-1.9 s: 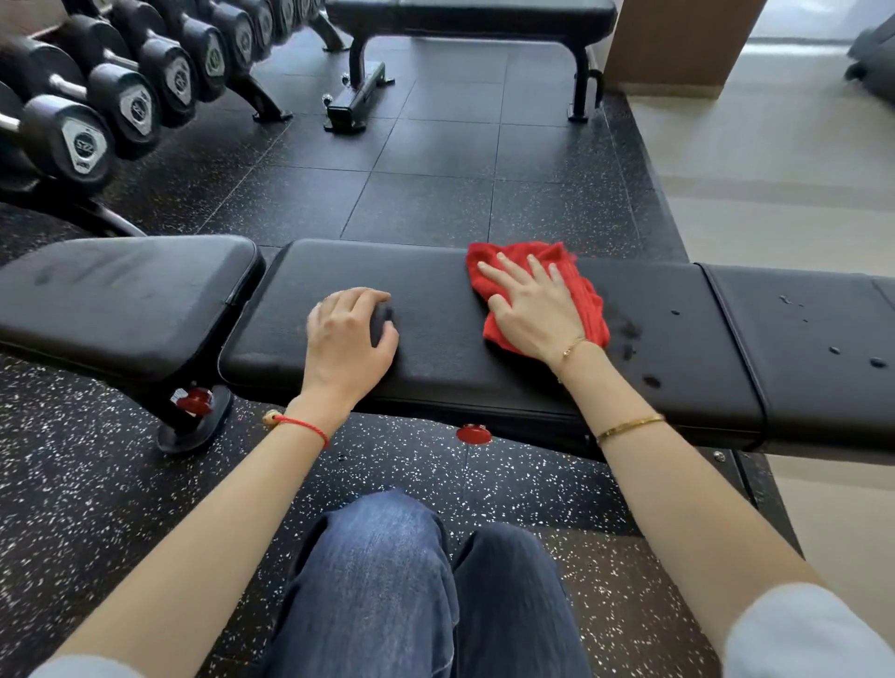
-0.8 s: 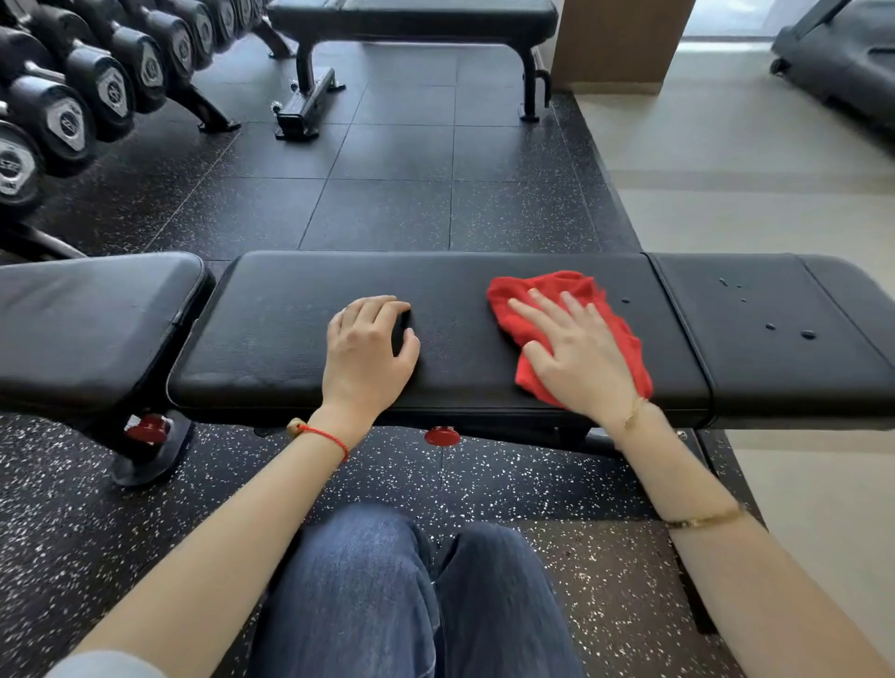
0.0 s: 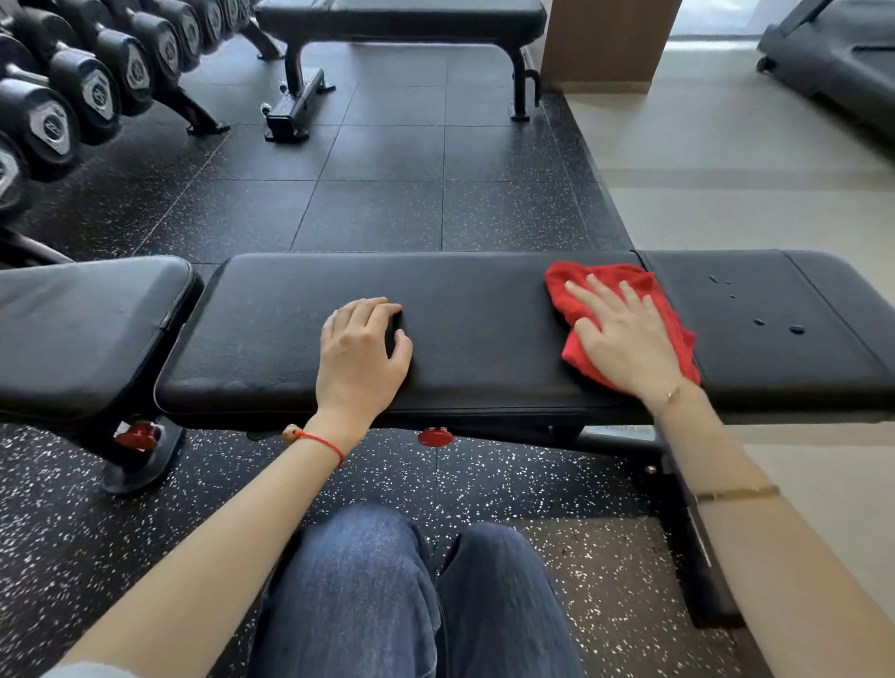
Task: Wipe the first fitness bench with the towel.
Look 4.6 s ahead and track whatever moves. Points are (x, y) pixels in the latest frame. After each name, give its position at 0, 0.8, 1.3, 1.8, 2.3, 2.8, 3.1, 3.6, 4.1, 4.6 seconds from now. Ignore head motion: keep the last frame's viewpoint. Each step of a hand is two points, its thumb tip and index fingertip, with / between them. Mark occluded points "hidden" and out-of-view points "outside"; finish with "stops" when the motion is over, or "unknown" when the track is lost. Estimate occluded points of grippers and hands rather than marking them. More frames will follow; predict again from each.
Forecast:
red towel: (620, 323) (580, 306) (569, 338) (535, 307) (601, 295) (545, 337) (588, 293) (571, 342) (501, 297) (605, 282)
right hand: (580, 322)/(569, 285) (538, 305)/(532, 269) (523, 353)/(514, 302) (483, 312)/(477, 269) (558, 288)/(555, 256) (507, 350)/(486, 306) (545, 287)/(541, 255) (532, 352)/(514, 308) (459, 304)/(445, 267) (560, 269)/(557, 241)

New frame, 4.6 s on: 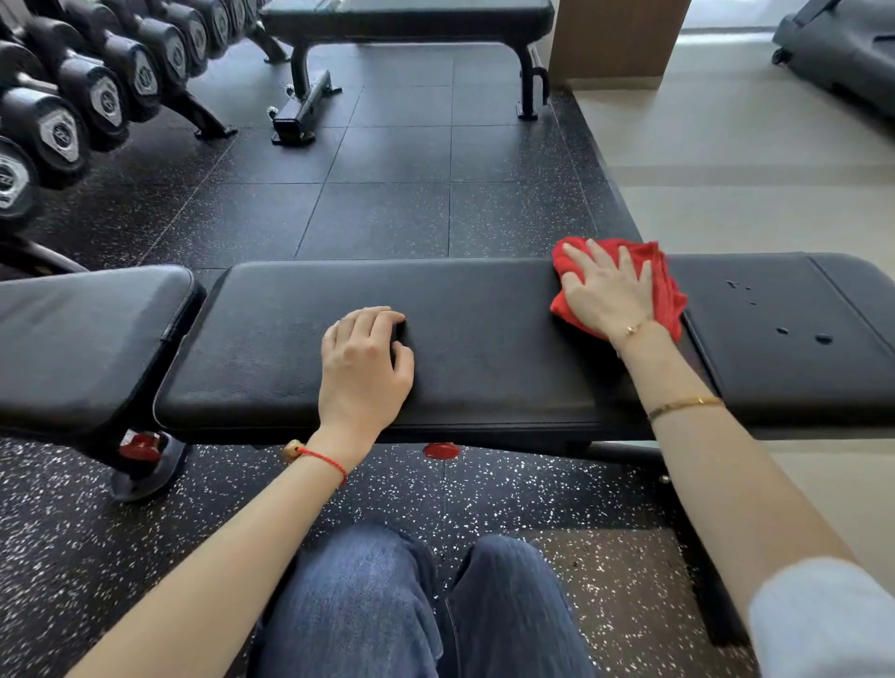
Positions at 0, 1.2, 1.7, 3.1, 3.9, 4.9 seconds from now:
red towel: (617, 289) (583, 368) (519, 362) (602, 362) (724, 333) (746, 354)
left hand: (394, 347)/(396, 323) (393, 346)/(394, 323) (392, 347)/(396, 325) (487, 332)/(495, 309) (608, 345)/(604, 324) (606, 343)/(606, 319)
right hand: (570, 276)/(566, 247) (544, 375)/(523, 328) (476, 372)/(449, 328) (573, 353)/(563, 313) (688, 318)/(693, 282) (710, 360)/(686, 316)

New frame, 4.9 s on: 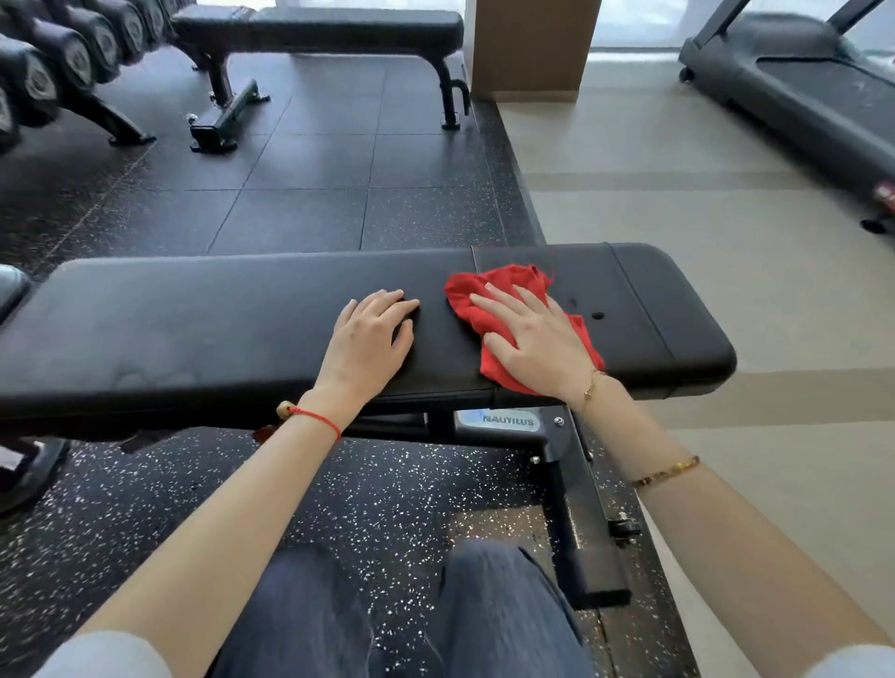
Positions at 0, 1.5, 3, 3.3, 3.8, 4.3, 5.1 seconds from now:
red towel: (522, 327) (569, 298) (641, 295) (589, 331) (604, 276) (629, 317) (655, 314)
left hand: (404, 322)/(411, 301) (404, 335)/(409, 306) (448, 328)/(451, 308) stops
right hand: (490, 334)/(474, 295) (536, 295)/(524, 264) (609, 285)/(603, 259) (558, 337)/(539, 300) (569, 267)/(560, 242) (598, 314)/(585, 278) (623, 311)/(611, 276)

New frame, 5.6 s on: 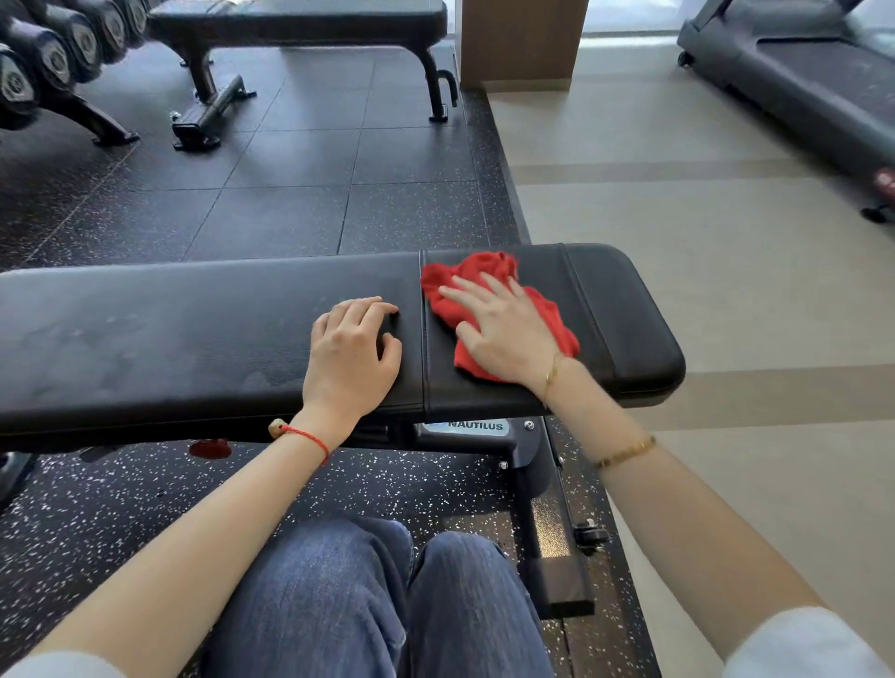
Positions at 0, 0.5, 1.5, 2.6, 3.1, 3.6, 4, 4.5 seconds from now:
red towel: (495, 316) (617, 300) (356, 331) (378, 311) (330, 333) (164, 334) (184, 311) (214, 339)
left hand: (383, 337)/(388, 315) (383, 338)/(388, 316) (241, 338)/(248, 324) (240, 339)/(250, 325) (227, 340)/(226, 308) outside stops
right hand: (461, 324)/(443, 290) (580, 289)/(574, 261) (315, 341)/(294, 307) (334, 314)/(326, 281) (288, 336)/(278, 298) (113, 343)/(107, 307) (131, 313)/(139, 276) (177, 347)/(176, 308)

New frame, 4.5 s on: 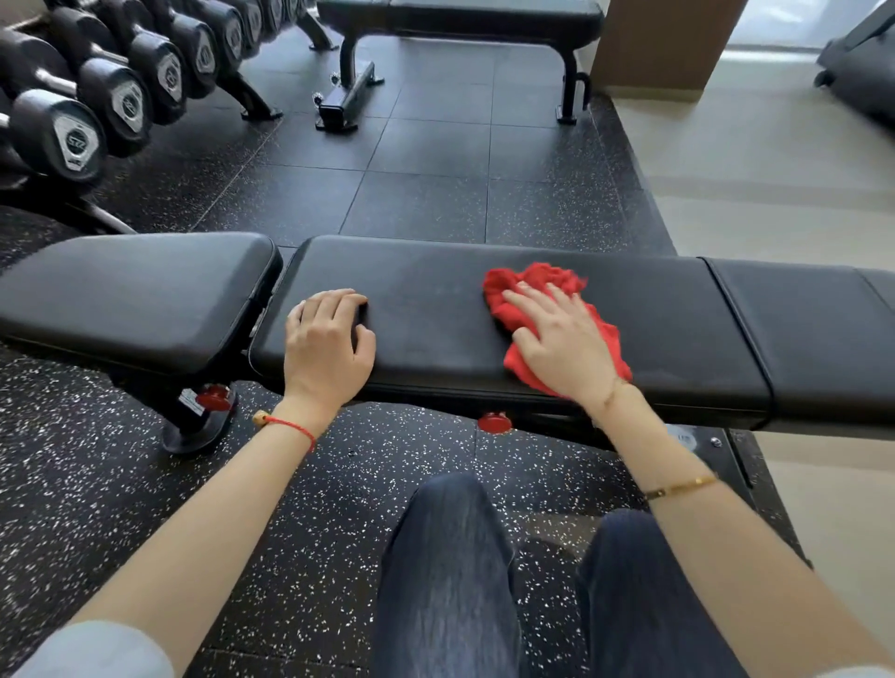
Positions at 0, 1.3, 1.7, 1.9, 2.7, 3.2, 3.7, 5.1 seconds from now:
red towel: (554, 327) (853, 366) (833, 368) outside outside (833, 358) (850, 355) outside
left hand: (358, 329)/(358, 308) (678, 357)/(670, 338) (679, 361)/(669, 339) (679, 360)/(669, 337) (682, 347)/(675, 323) (687, 347)/(678, 321) (685, 348)/(676, 321) (751, 267)/(739, 255)
right hand: (521, 330)/(510, 293) (828, 355)/(811, 318) (801, 372)/(773, 332) (874, 367)/(854, 327) outside/(893, 298) (797, 368)/(765, 327) (804, 350)/(787, 308) outside/(860, 250)

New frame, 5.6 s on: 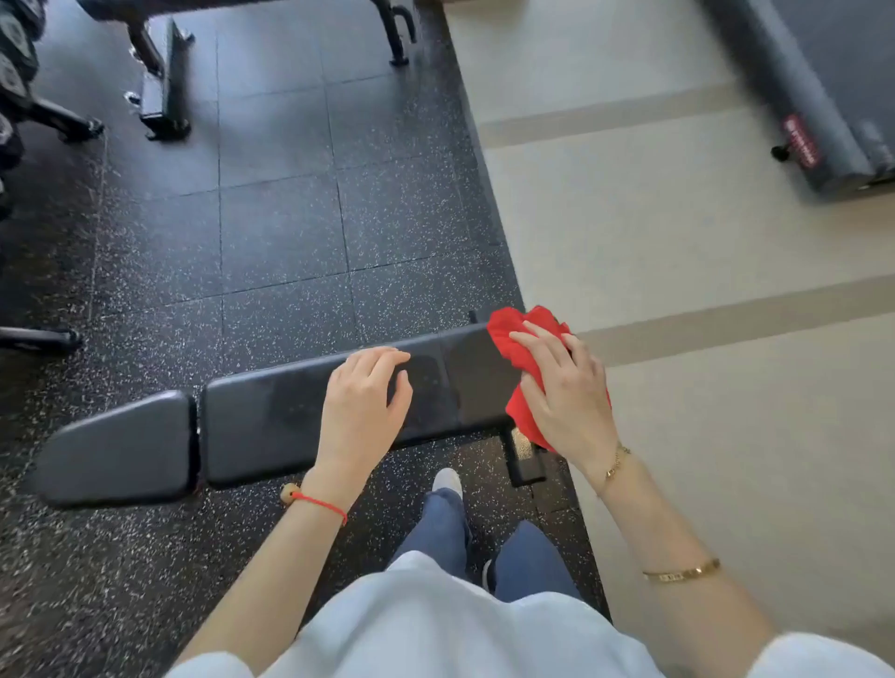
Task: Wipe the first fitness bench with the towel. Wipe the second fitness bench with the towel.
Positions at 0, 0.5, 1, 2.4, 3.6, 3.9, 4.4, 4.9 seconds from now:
red towel: (538, 373) (657, 336) (873, 208) outside outside outside outside outside
left hand: (397, 376)/(401, 361) (507, 303)/(515, 293) (701, 224)/(703, 208) outside outside outside outside outside
right hand: (528, 375)/(516, 335) (648, 329)/(644, 287) (877, 199)/(833, 174) outside outside outside outside outside

